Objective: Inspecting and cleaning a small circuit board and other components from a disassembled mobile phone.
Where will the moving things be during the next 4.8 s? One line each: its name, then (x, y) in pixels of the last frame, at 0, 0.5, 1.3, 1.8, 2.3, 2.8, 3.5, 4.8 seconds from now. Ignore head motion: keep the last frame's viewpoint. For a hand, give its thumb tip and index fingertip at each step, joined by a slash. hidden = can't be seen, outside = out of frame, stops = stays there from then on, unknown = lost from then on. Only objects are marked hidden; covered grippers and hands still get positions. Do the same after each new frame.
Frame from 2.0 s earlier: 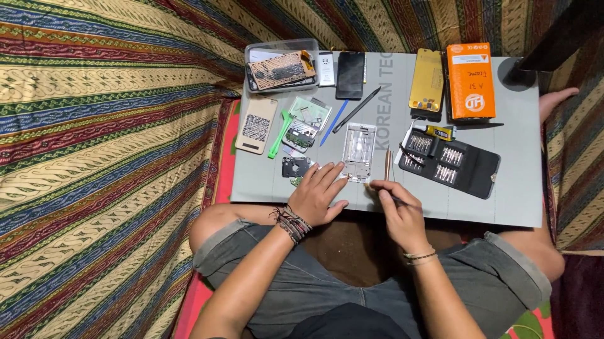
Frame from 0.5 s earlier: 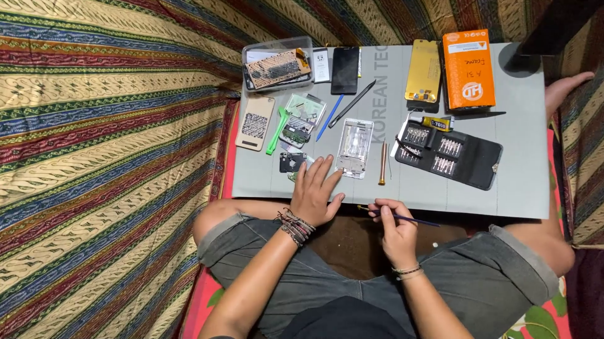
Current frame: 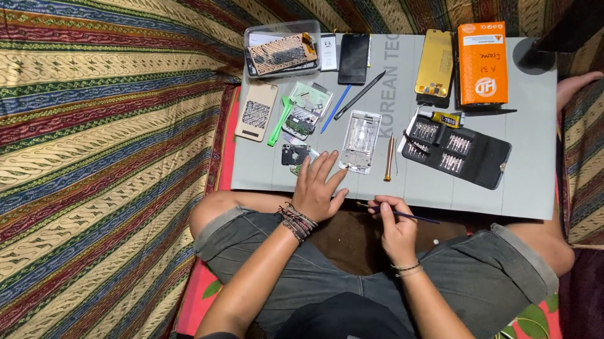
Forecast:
thin dark-handled brush: (400, 214) (397, 189) (379, 171) (411, 179) (411, 199) (398, 235) (391, 232) (385, 226)
white phone frame: (361, 141) (361, 141) (361, 141) (361, 141) (353, 153) (354, 161) (358, 170) (360, 171)
left hand: (348, 188)/(345, 170) (347, 190)/(350, 170) (349, 192)/(353, 170) (348, 191)/(353, 170) (349, 196)/(352, 178) (357, 209)/(367, 192) (352, 201)/(362, 182) (352, 205)/(362, 186)
right hand: (386, 203)/(376, 199) (388, 186)/(380, 174) (377, 182)/(376, 172) (399, 174)/(388, 165) (401, 177)/(390, 170) (384, 210)/(378, 213) (372, 212)/(367, 200) (372, 208)/(374, 187)

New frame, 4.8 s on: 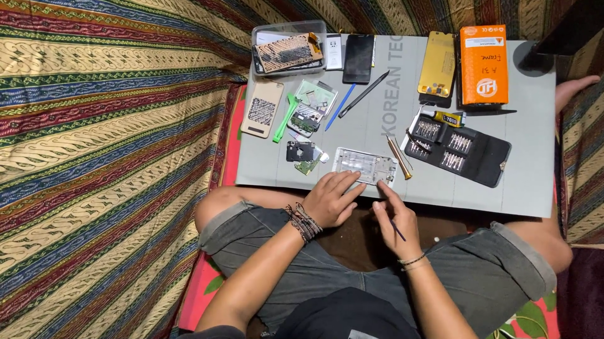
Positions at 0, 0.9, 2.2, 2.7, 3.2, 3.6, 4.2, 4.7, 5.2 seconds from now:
thin dark-handled brush: (391, 221) (427, 195) (381, 105) stops
white phone frame: (364, 168) (359, 166) (358, 164) (379, 144) (390, 147) (383, 150) (355, 158) (359, 163) (363, 160)
left hand: (357, 202)/(367, 182) (330, 177)/(328, 167) (310, 159)/(306, 153) (309, 158)/(305, 151) (311, 158)/(306, 150) (332, 173)/(333, 167) (322, 168)/(320, 158) (304, 157)/(303, 151) (295, 153)/(290, 147)
right hand: (377, 205)/(379, 184) (407, 190)/(402, 174) (357, 178)/(358, 137) (380, 161)/(381, 127) (411, 144)/(390, 128) (400, 151)/(389, 135) (350, 177)/(362, 148) (356, 181)/(356, 151) (359, 177)/(358, 154)

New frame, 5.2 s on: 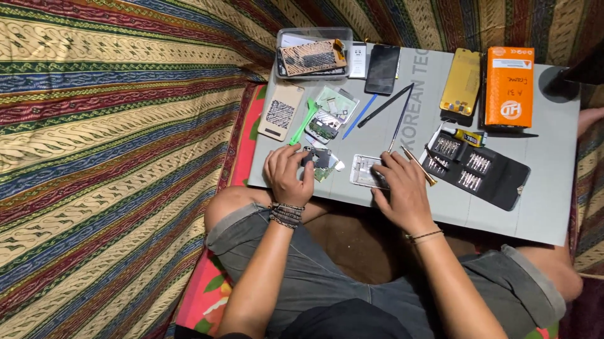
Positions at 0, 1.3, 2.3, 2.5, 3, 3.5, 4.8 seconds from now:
small green circuit board: (322, 170) (322, 170) (322, 170) (322, 170) (322, 170) (323, 171) (318, 156)
left hand: (312, 161)/(308, 154) (365, 214)/(381, 201) (356, 207)/(367, 191) (357, 207)/(363, 193) (347, 194)/(348, 183) (328, 177)/(318, 169) (312, 162)/(312, 166)
right hand: (374, 190)/(376, 166) (401, 212)/(404, 202) (397, 213)/(413, 196) (399, 213)/(407, 201) (400, 214)/(406, 205) (400, 215)/(405, 207) (404, 208)/(409, 201)

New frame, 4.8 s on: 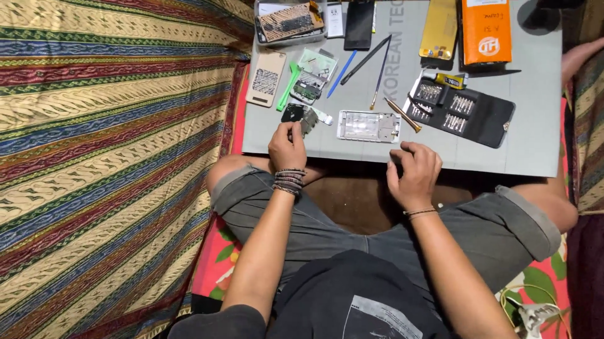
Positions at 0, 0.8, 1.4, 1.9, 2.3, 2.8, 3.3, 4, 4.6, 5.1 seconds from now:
small green circuit board: (301, 119) (352, 125) (372, 153) (391, 141) (398, 133) (397, 134) (400, 131) (391, 139) (368, 163) (349, 153)
left hand: (295, 124)/(297, 129) (343, 132)/(340, 128) (359, 159)/(356, 156) (349, 160)/(349, 157) (343, 156)/(343, 153) (337, 147)/(336, 143) (338, 152)/(337, 147) (344, 156)/(342, 150) (371, 180)/(360, 145) (344, 162)/(339, 146)
right hand: (390, 161)/(393, 152) (388, 160)/(391, 156) (374, 169)/(380, 155) (399, 148)/(398, 148) (407, 140)/(407, 142) (406, 142)/(405, 143) (408, 138)/(408, 138) (400, 146)/(400, 144) (376, 171)/(374, 171) (394, 150)/(390, 145)

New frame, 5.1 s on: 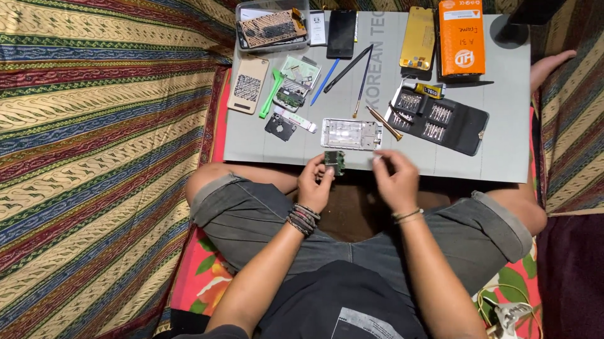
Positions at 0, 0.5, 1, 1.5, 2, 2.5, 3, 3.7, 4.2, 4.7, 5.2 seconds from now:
small green circuit board: (334, 162) (325, 160) (330, 156) (348, 164) (346, 165) (344, 167) (342, 169) (355, 170) (368, 165) stops
black flex ribbon cable: (400, 117) (400, 121) (398, 128) (372, 168) (358, 169) (360, 169) (356, 173) (353, 176) hidden hidden hidden
left hand: (330, 171)/(324, 154) (321, 167)/(315, 155) (326, 163)/(321, 154) (345, 176)/(340, 167) (343, 175)/(338, 163) (339, 172)/(335, 166) (336, 173)/(331, 172) (339, 176)/(341, 171) (336, 174)/(333, 173) (338, 176)/(333, 178) (338, 178)/(334, 183)
right hand: (378, 159)/(375, 154) (400, 126)/(402, 121) (400, 141)/(402, 136) (364, 177)/(367, 164) (358, 180)/(359, 165) (356, 182)/(357, 167) (362, 182)/(367, 163) (360, 181)/(362, 175) (369, 177)/(369, 174) stops

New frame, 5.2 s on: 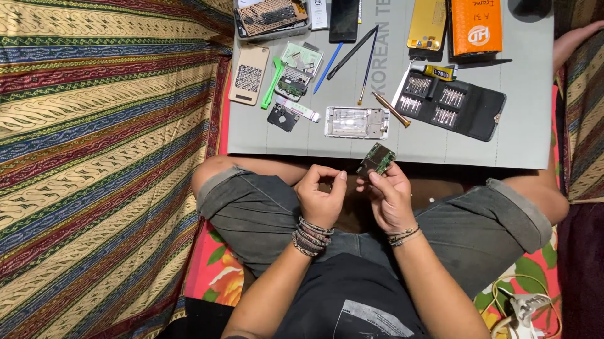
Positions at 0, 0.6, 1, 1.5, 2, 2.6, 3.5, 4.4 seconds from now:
small green circuit board: (377, 160) (368, 165) (373, 160) (362, 162) (360, 163) (366, 160) (361, 164) (381, 199)
black flex ribbon cable: hidden (329, 180) (344, 172) (339, 177) (342, 180) (351, 177) (355, 182) hidden
left hand: (342, 171)/(338, 176) (343, 179)/(339, 181) (334, 173)/(328, 169) (345, 175)/(340, 173) (348, 180)/(353, 176) (346, 183)/(352, 176) (349, 185)/(351, 181) (356, 190)/(362, 184)
right hand: (373, 173)/(377, 168) (374, 172)/(373, 170) (378, 170)/(388, 160) (363, 177)/(361, 173) (364, 176)/(358, 174) (373, 174)/(383, 153) (367, 175)/(375, 152) (365, 197)/(384, 196)

